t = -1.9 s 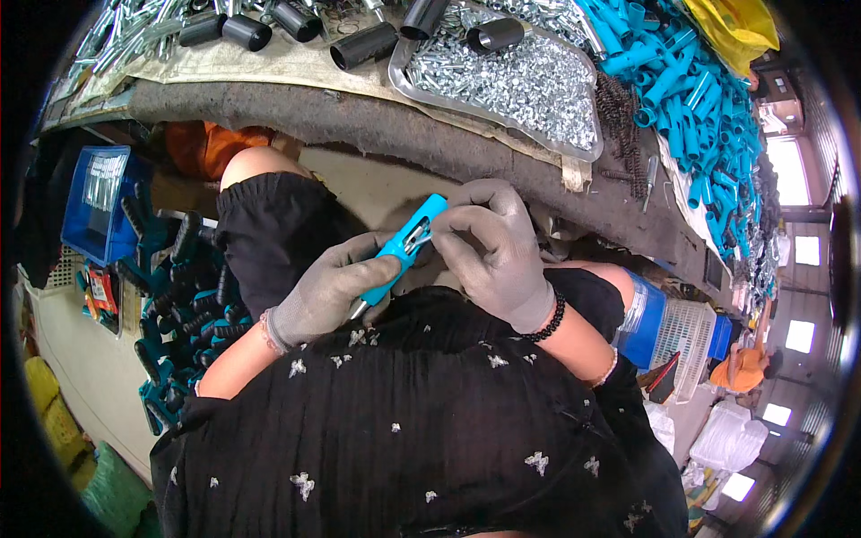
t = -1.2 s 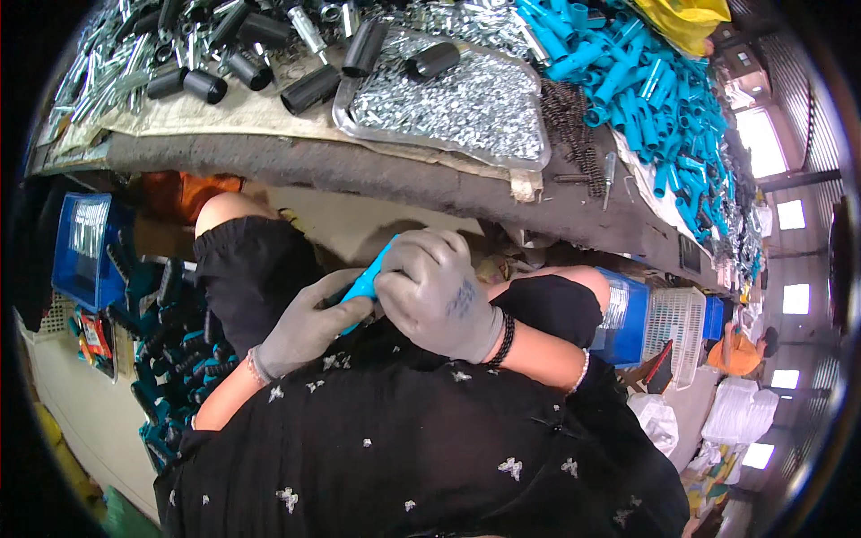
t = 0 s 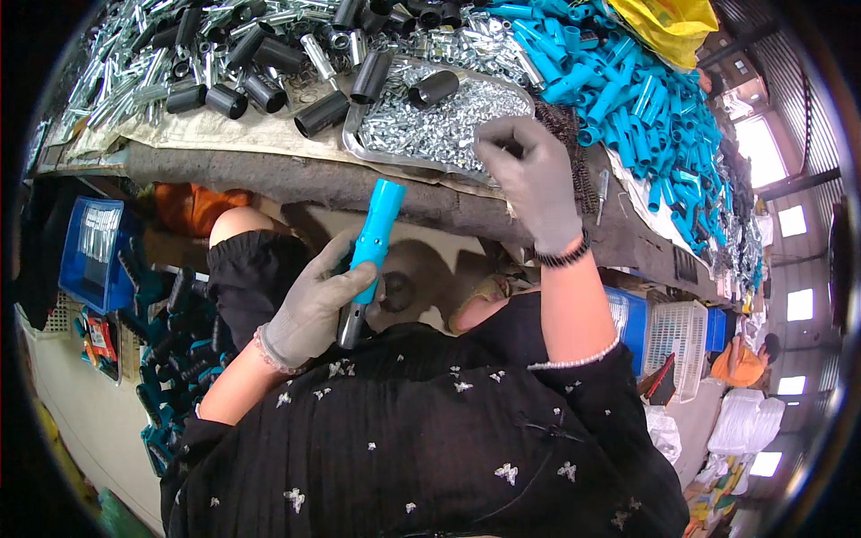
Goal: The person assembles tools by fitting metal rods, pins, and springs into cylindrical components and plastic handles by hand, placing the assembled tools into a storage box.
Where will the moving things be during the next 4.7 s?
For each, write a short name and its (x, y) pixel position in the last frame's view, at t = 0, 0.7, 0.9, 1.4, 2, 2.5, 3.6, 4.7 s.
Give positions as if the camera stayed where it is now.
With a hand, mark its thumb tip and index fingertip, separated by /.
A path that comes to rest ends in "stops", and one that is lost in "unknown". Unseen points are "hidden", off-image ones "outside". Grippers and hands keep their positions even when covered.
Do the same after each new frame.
teal plastic tube with metal barrel: (374, 242) (374, 271) (383, 278) (384, 270) (363, 273) (346, 268) (268, 231) (397, 280)
black plastic sleeve: (433, 89) (433, 89) (433, 89) (433, 89) (433, 89) (433, 89) (433, 89) (484, 261)
small metal pin: (478, 140) (415, 258) (391, 282) hidden hidden hidden hidden hidden
left hand: (371, 268)/(376, 234) (370, 290)/(375, 266) (376, 293)/(389, 279) (377, 293)/(380, 267) (353, 264)/(375, 268) (311, 249)/(364, 275) (244, 227)/(283, 217) (391, 285)/(395, 288)
right hand: (488, 145)/(482, 139) (428, 262)/(415, 256) (402, 283)/(399, 280) (396, 281)/(398, 279) (463, 145)/(461, 130) (380, 270)/(384, 260) (331, 298)/(343, 275) (482, 276)/(497, 230)

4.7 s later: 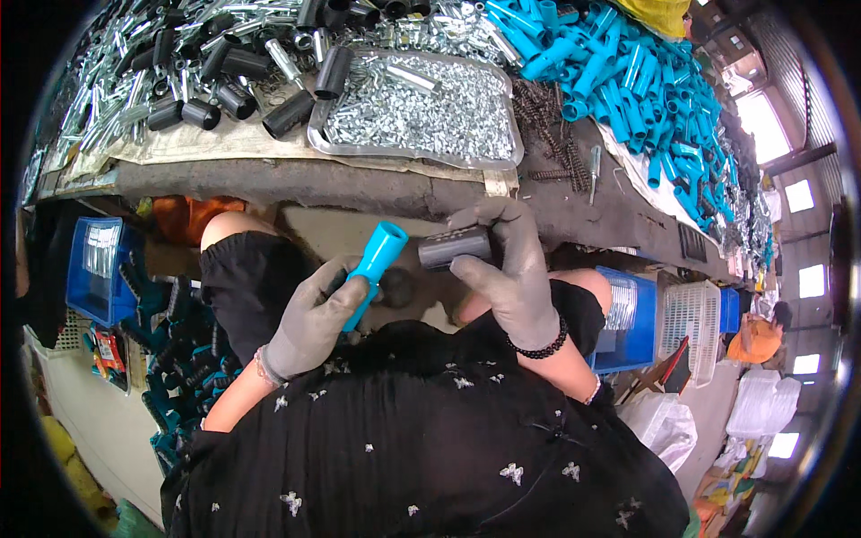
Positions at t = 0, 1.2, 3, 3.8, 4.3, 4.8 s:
teal plastic tube with metal barrel: (371, 273) (409, 262) hidden (347, 267) (353, 351) (358, 355)
black plastic sleeve: (455, 247) (419, 245) hidden (361, 258) (377, 347) (382, 343)
teal pistol handle with black grip: hidden hidden outside (514, 130) (472, 337) (498, 340)
dark coil spring: hidden (554, 142) hidden (393, 230) hidden hidden
left hand: (362, 279)/(372, 282) (420, 259)/(419, 263) (359, 284)/(368, 266) (360, 283)/(359, 247) (374, 368)/(372, 338) (392, 379)/(376, 336)
right hand: (455, 264)/(470, 214) (567, 161)/(564, 138) outside (510, 145)/(504, 118) (491, 361)/(469, 319) (509, 364)/(494, 329)

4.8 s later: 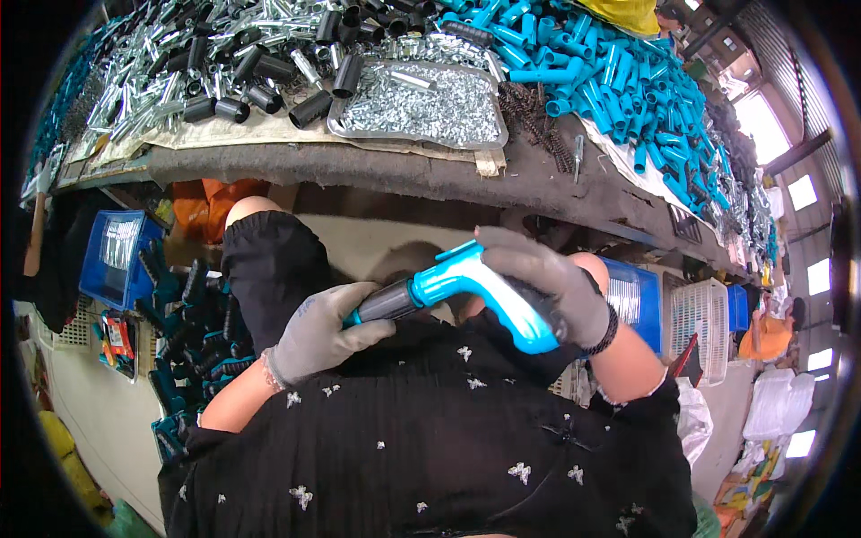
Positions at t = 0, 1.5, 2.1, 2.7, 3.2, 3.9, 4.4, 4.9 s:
teal plastic tube with metal barrel: (363, 312) hidden (402, 293) (333, 259) (292, 249) (321, 283) (329, 293) (329, 292)
black plastic sleeve: (386, 303) hidden (405, 278) (291, 254) (255, 256) (276, 284) (283, 294) (284, 295)
teal pistol handle with black grip: (491, 285) (445, 306) (473, 239) (218, 259) (202, 278) (215, 296) (219, 307) (219, 313)
left hand: (394, 334)/(381, 296) (390, 310)/(386, 300) (411, 282)/(412, 273) (332, 260)/(359, 256) (281, 237)/(311, 226) (330, 287)/(350, 272) stops
right hand: (502, 304)/(481, 256) (527, 327)/(483, 289) (567, 343)/(558, 302) (504, 69)/(504, 58) (476, 45)/(474, 37) (429, 282)/(423, 259) (427, 289)/(420, 282) (425, 288)/(420, 283)

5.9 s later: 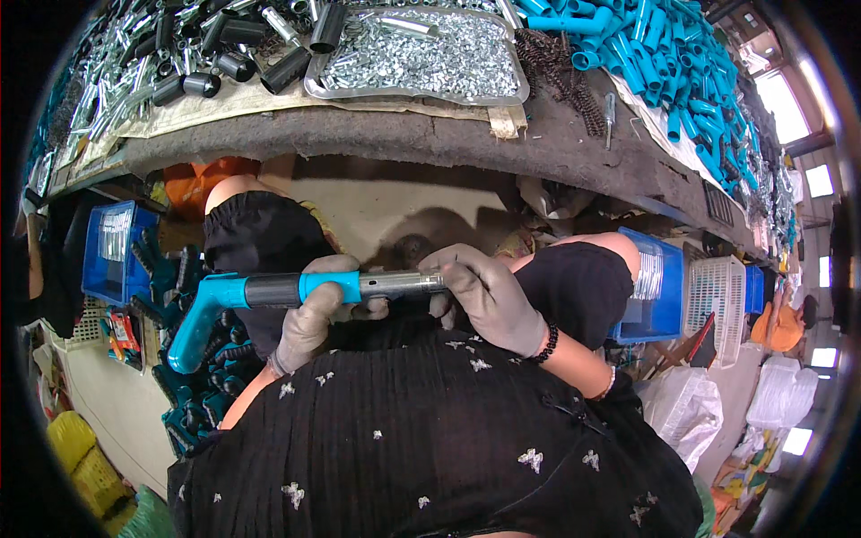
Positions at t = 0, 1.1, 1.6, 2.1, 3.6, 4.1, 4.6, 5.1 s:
teal plastic tube with metal barrel: (323, 288) (325, 288) (326, 286) (326, 287) (434, 228) (406, 235) hidden hidden
black plastic sleeve: (273, 289) (275, 292) (276, 288) (275, 288) (448, 222) hidden hidden hidden
teal pistol handle with black grip: (200, 312) (203, 316) (203, 310) (203, 309) (488, 221) (429, 232) stops
grooved metal nozzle: (432, 281) (436, 277) (442, 278) (440, 283) (406, 237) hidden hidden hidden
left hand: (329, 284)/(349, 261) (330, 284)/(348, 258) (332, 282)/(351, 259) (329, 281)/(349, 263) (388, 195)/(369, 187) (390, 214)/(377, 203) (436, 226)/(441, 217) (426, 233)/(431, 221)
right hand: (432, 285)/(427, 276) (439, 280)/(437, 232) (438, 282)/(450, 230) (428, 296)/(434, 274) (481, 214)/(485, 222) (452, 248)/(445, 231) (430, 248)/(431, 251) (425, 251)/(435, 246)

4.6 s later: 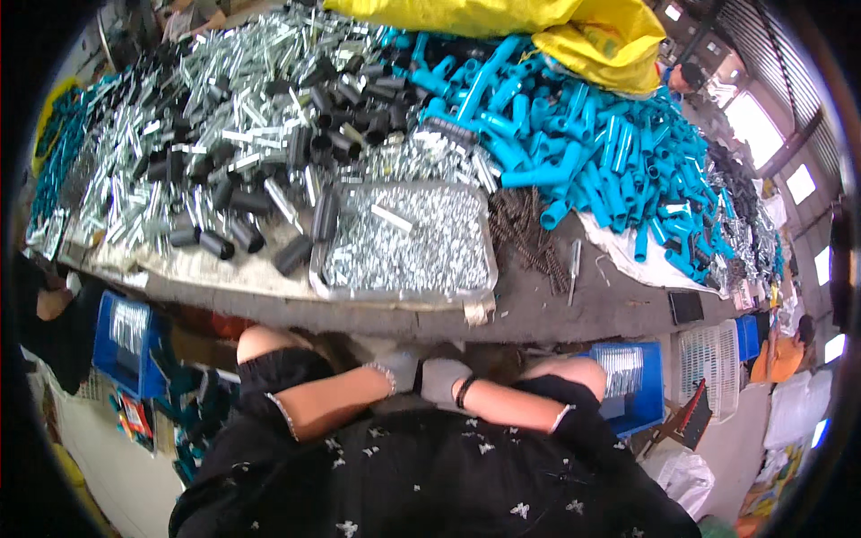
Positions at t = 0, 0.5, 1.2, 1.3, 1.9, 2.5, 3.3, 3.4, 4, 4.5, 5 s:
teal plastic tube with metal barrel: hidden hidden (427, 427) (403, 450) (304, 528) outside outside outside outside hidden hidden
black plastic sleeve: hidden hidden (467, 425) (437, 452) outside outside hidden hidden hidden hidden hidden
teal pistol handle with black grip: (418, 375) (420, 371) (544, 410) (445, 448) (223, 481) outside outside outside outside outside hidden
left hand: (425, 362)/(429, 353) (416, 367)/(420, 355) (426, 436)/(420, 404) (413, 480)/(409, 422) (242, 496)/(208, 478) outside outside outside outside (190, 532)/outside (292, 215)/(295, 197)
right hand: (420, 383)/(421, 383) (416, 385)/(424, 379) (544, 456)/(524, 419) (463, 480)/(444, 445) (357, 439)/(337, 423) (353, 436)/(334, 426) (345, 438)/(331, 431) (348, 436)/(334, 429) (363, 423)/(351, 415) (372, 433)/(365, 418) (379, 416)/(371, 400)

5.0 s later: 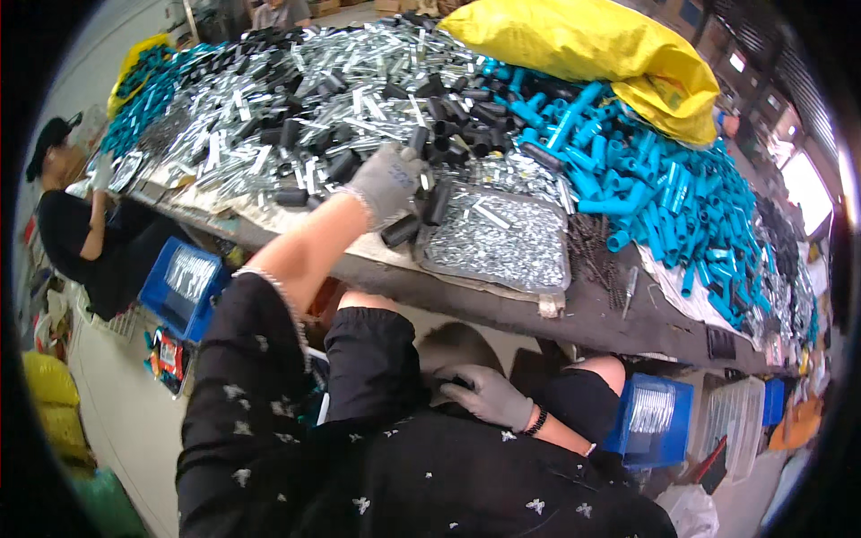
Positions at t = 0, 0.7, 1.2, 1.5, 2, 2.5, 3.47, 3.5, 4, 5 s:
shiny metal cylinder: (491, 217) (525, 230) (450, 381) (404, 352) (427, 369) (440, 361) (413, 312) (412, 303) (490, 394) (464, 374)
slim metal rod: hidden (385, 356) (416, 388) (403, 394) hidden hidden hidden hidden hidden hidden
left hand: (397, 201)/(401, 186) (384, 349)/(397, 332) (440, 404)/(437, 330) (408, 337)/(419, 350) (413, 384)/(420, 376) (422, 371)/(425, 368) (400, 332)/(408, 313) (399, 323)/(407, 303) (464, 401)/(473, 361) (455, 384)/(459, 370)
right hand: (443, 391)/(437, 377) (512, 233)/(519, 205) (466, 389)/(463, 363) (451, 258)/(457, 253) (510, 190)/(515, 189) (561, 194)/(558, 187) (555, 208)/(548, 202) (557, 214)/(549, 207) (522, 397)/(509, 383) (666, 411)/(670, 408)

